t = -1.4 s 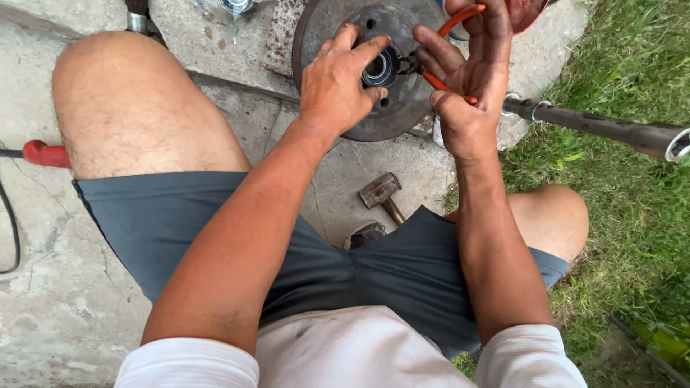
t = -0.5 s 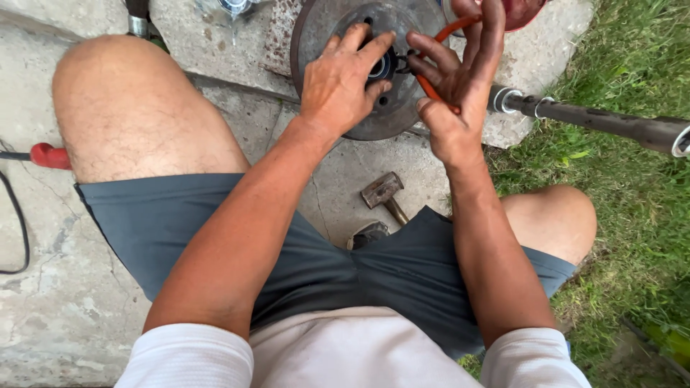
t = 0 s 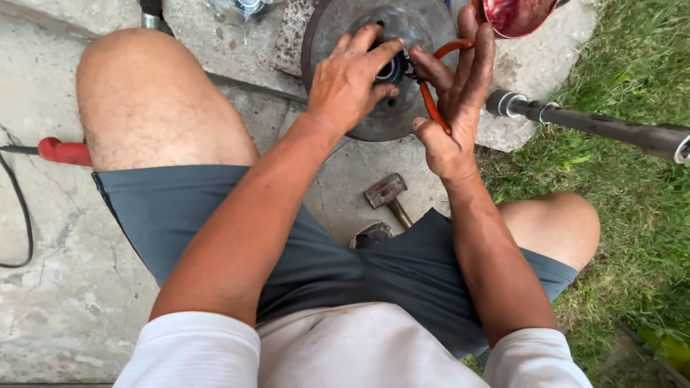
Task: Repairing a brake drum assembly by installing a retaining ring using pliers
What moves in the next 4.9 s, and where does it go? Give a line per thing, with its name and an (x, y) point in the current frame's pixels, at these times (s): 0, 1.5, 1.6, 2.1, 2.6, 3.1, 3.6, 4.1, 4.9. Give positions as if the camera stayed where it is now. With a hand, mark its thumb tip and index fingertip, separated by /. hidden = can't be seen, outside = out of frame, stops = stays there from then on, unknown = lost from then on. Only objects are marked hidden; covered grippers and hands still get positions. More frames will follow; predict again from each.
orange-handled snap ring pliers: (425, 78) outside outside outside (459, 55) (487, 130) (404, 112) (408, 116) (457, 134)
dirty white rag: (452, 118) (452, 118) (452, 118) (452, 118) (452, 118) (452, 118) (452, 118) (469, 103) (466, 153)
left hand: (396, 91)/(401, 38) (394, 92)/(393, 43) (394, 89)/(393, 40) (394, 92)/(393, 43) (395, 90)/(400, 40) (403, 103)/(396, 29) (412, 110)/(421, 100) (436, 122)/(424, 106) (492, 99)/(459, 124)
right hand: (417, 120)/(485, 32) outside outside outside unknown

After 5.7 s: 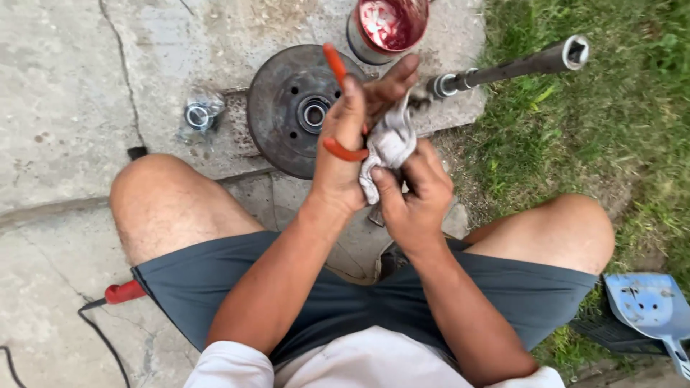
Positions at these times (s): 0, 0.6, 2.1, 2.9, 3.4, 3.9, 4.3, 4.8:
orange-handled snap ring pliers: (350, 119) (391, 172) (327, 181) (379, 171) (392, 122) (378, 95) (341, 91) (340, 89)
dirty white rag: (390, 145) (397, 137) (358, 190) (395, 138) stops
left hand: (350, 82)/(394, 92) (394, 133)/(414, 136) (319, 136)/(365, 154) (389, 157)/(390, 163) (344, 135)/(318, 78) (336, 129)/(314, 90) stops
right hand: (376, 166)/(385, 154) (403, 125)/(400, 119) (371, 171)/(343, 168) (365, 183)/(373, 113) (405, 105)/(406, 65) (392, 91)/(398, 34) (348, 109)/(362, 34) (350, 108)/(360, 34)

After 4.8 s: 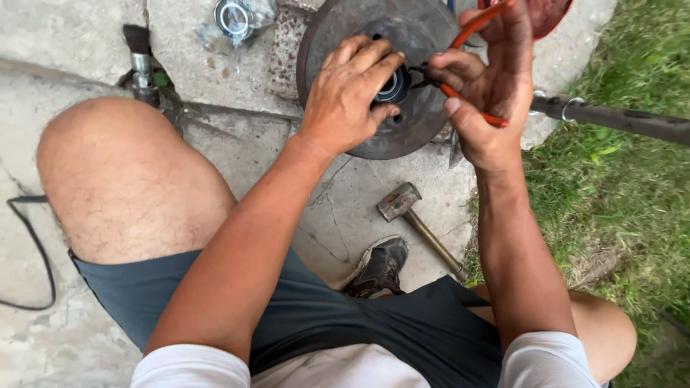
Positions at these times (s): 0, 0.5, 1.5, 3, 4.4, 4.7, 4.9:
orange-handled snap ring pliers: (444, 71) (451, 80) (434, 99) (422, 79) (420, 79) (426, 84) (430, 86)
right hand: (447, 101)/(508, 8) (448, 124)/(527, 1) (445, 136)/(444, 12) (450, 112)/(418, 35) (458, 120)/(425, 51) (462, 118)/(438, 58) (460, 117)/(445, 65)

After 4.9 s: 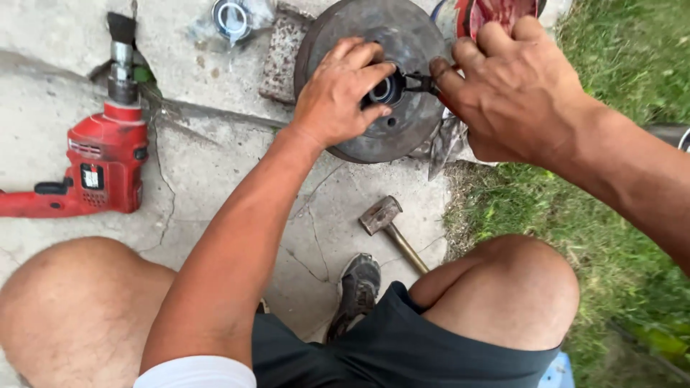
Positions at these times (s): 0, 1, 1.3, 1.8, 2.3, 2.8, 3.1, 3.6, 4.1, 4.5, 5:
orange-handled snap ring pliers: (433, 84) (443, 78) (437, 79) (431, 79) (426, 64) (426, 71) (427, 76) (426, 72) (426, 76) (427, 80) (432, 81)
left hand: (389, 115)/(392, 66) (391, 109)/(397, 68) (391, 109)/(398, 61) (390, 108)/(399, 58) (392, 108)/(400, 59) (390, 108)/(400, 60) (391, 108)/(400, 62) (393, 109)/(405, 70) (392, 109)/(404, 70) (392, 109)/(404, 67) (395, 111)/(405, 53)
right hand: (462, 113)/(447, 67) (461, 108)/(452, 49) (457, 92)/(440, 45) (456, 90)/(432, 47) (459, 58)/(460, 51) (456, 80)/(464, 76) (442, 88)/(451, 73) (450, 76)/(469, 78) (435, 87)/(456, 68) (445, 95)/(465, 89) (468, 125)/(457, 91)

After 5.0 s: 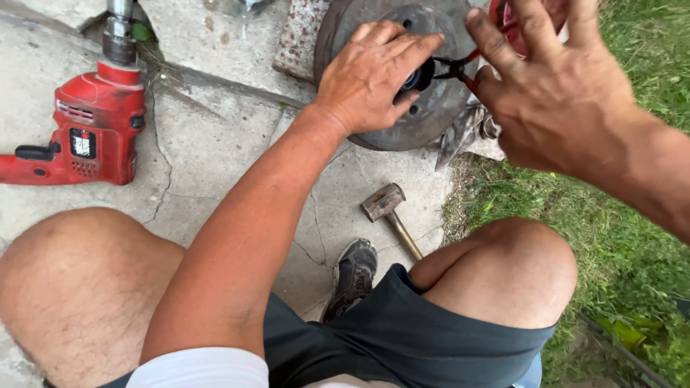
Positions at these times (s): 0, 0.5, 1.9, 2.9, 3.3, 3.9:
right hand: (498, 119)/(489, 81) (488, 95)/(490, 62) (480, 98)/(456, 46) (485, 79)/(461, 25) (496, 89)/(474, 35) (484, 93)/(483, 60)

